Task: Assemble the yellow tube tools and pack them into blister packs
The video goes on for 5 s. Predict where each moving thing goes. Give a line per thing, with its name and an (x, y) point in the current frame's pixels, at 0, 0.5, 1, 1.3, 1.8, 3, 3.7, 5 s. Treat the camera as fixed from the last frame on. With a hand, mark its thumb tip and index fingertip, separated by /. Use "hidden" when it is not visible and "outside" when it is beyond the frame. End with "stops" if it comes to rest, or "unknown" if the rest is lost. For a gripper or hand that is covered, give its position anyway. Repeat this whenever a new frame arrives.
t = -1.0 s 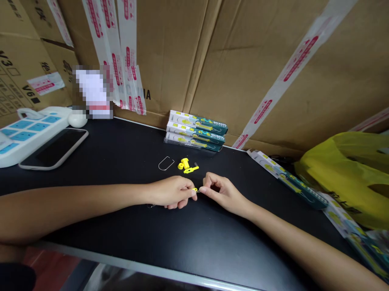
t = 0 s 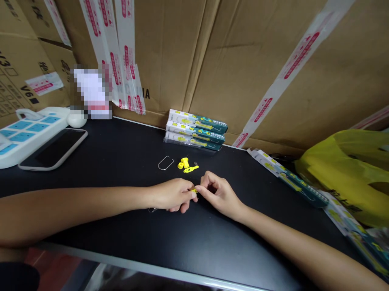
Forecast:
yellow rod with metal spring end: (186, 193) (179, 197) (177, 196) (177, 196) (177, 195) (189, 195) (176, 202) (177, 202)
left hand: (194, 194)/(195, 202) (196, 191)/(194, 194) (198, 193)/(191, 196) (199, 195)/(193, 197) (197, 188)/(191, 190) (196, 193)/(192, 196) stops
right hand: (195, 188)/(206, 193) (198, 184)/(206, 189) (201, 197)/(210, 200) (201, 192)/(212, 202) (201, 186)/(207, 198) (197, 189)/(205, 199) (199, 187)/(205, 196) (198, 189)/(208, 197)

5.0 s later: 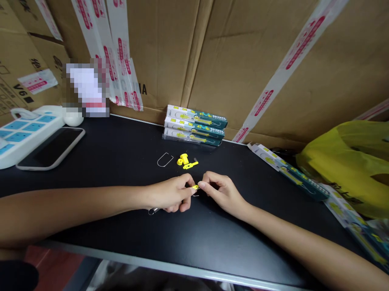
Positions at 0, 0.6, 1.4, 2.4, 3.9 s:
yellow rod with metal spring end: (176, 199) (178, 203) (180, 201) (186, 189) (186, 194)
left hand: (199, 189)/(194, 192) (198, 193)/(193, 194) (201, 191)/(195, 194) (194, 192)/(188, 195) (195, 194)/(194, 205)
right hand: (198, 185)/(208, 193) (196, 185)/(205, 194) (199, 184)/(206, 194) (199, 196)/(209, 202) (198, 192)/(206, 202)

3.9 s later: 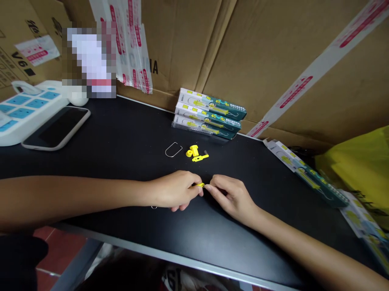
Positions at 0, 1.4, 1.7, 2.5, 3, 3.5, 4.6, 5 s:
yellow rod with metal spring end: (193, 188) (196, 183) (205, 188) (209, 201) (203, 194) (203, 176) (203, 154) (183, 174)
metal wire hook: hidden hidden (210, 196) (208, 208) (218, 189) (206, 169) (213, 188) (172, 200)
left hand: (203, 189)/(201, 199) (217, 193)/(202, 190) (205, 202)/(196, 189) (205, 211)/(196, 191) (208, 203)/(193, 196) (200, 177)/(191, 173) (205, 143)/(206, 141) (204, 155)/(206, 162)
right hand: (207, 187)/(214, 198) (212, 187)/(214, 187) (217, 170)/(218, 191) (209, 195)/(223, 199) (217, 175)/(229, 188) (215, 165)/(211, 163) (215, 171)/(203, 179) (216, 160)/(213, 159)

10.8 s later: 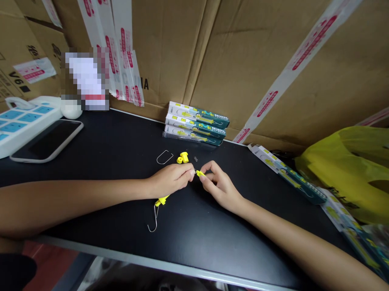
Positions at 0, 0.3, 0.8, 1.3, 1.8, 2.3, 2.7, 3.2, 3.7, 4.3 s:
yellow rod with metal spring end: (167, 196) (166, 196) (165, 197) (164, 198) (170, 192) (166, 194) (164, 189) (171, 188) (171, 180) (171, 177)
metal wire hook: (154, 221) (155, 220) (155, 220) (155, 221) (152, 220) (149, 217) (145, 209) stops
flat yellow slotted clip: (201, 174) (200, 174) (201, 174) (203, 183) (199, 174) (202, 178) (204, 174) (205, 174) (201, 155) (194, 149)
left hand: (193, 173)/(190, 182) (194, 172)/(190, 182) (196, 172)/(189, 182) (196, 174)/(186, 182) (195, 168)/(192, 181) (194, 171)/(187, 183) (196, 172)/(185, 182) (200, 177)/(192, 189) (196, 163)/(193, 172) (192, 156)/(189, 166)
right hand: (200, 177)/(203, 177) (200, 177)/(202, 177) (200, 178)/(203, 177) (199, 182)/(199, 180) (201, 178)/(201, 175) (196, 181)/(202, 184) (201, 176)/(206, 178) (202, 176)/(208, 175) (204, 167)/(209, 167) (204, 166)/(204, 163)

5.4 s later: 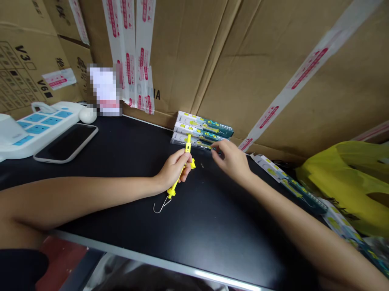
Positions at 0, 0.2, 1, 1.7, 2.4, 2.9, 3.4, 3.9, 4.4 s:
yellow rod with metal spring end: (177, 179) (178, 179) (178, 184) (176, 191) (176, 194) (186, 195) (187, 192) (189, 189) (216, 167)
metal wire hook: (161, 207) (160, 208) (156, 211) (149, 213) (150, 215) (159, 217) (159, 209) (165, 204) hidden
flat yellow slotted clip: (188, 144) (190, 146) (199, 154) (209, 170) (208, 173) (215, 174) (223, 173) (227, 173) (252, 154)
clear plastic tube: (197, 148) (197, 148) (193, 146) (241, 153) (233, 163) (232, 166) (228, 169) (235, 169) (259, 152)
left hand: (190, 154)/(190, 162) (192, 156)/(191, 166) (198, 162)/(195, 172) (203, 178)/(196, 187) (199, 180)/(200, 180) (203, 184)/(211, 169) (208, 189)/(209, 163) (209, 184)/(205, 164) (204, 176)/(204, 174)
right hand: (212, 152)/(210, 150) (226, 141)/(225, 140) (200, 151)/(197, 147) (230, 159)/(231, 151) (218, 173)/(219, 163) (218, 173)/(218, 167) (217, 174)/(212, 171) (214, 177)/(211, 173) (236, 157)/(236, 155)

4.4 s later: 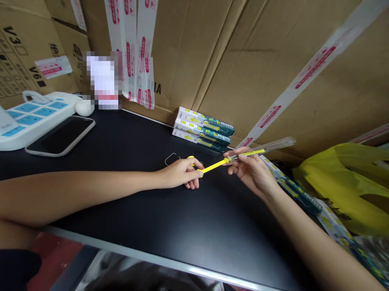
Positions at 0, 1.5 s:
yellow rod with metal spring end: (216, 165) (224, 169)
flat yellow slotted clip: (253, 153) (260, 158)
clear plastic tube: (261, 150) (238, 164)
left hand: (204, 174)/(204, 171) (199, 179)/(197, 182)
right hand: (237, 155)/(237, 153) (216, 173)/(211, 168)

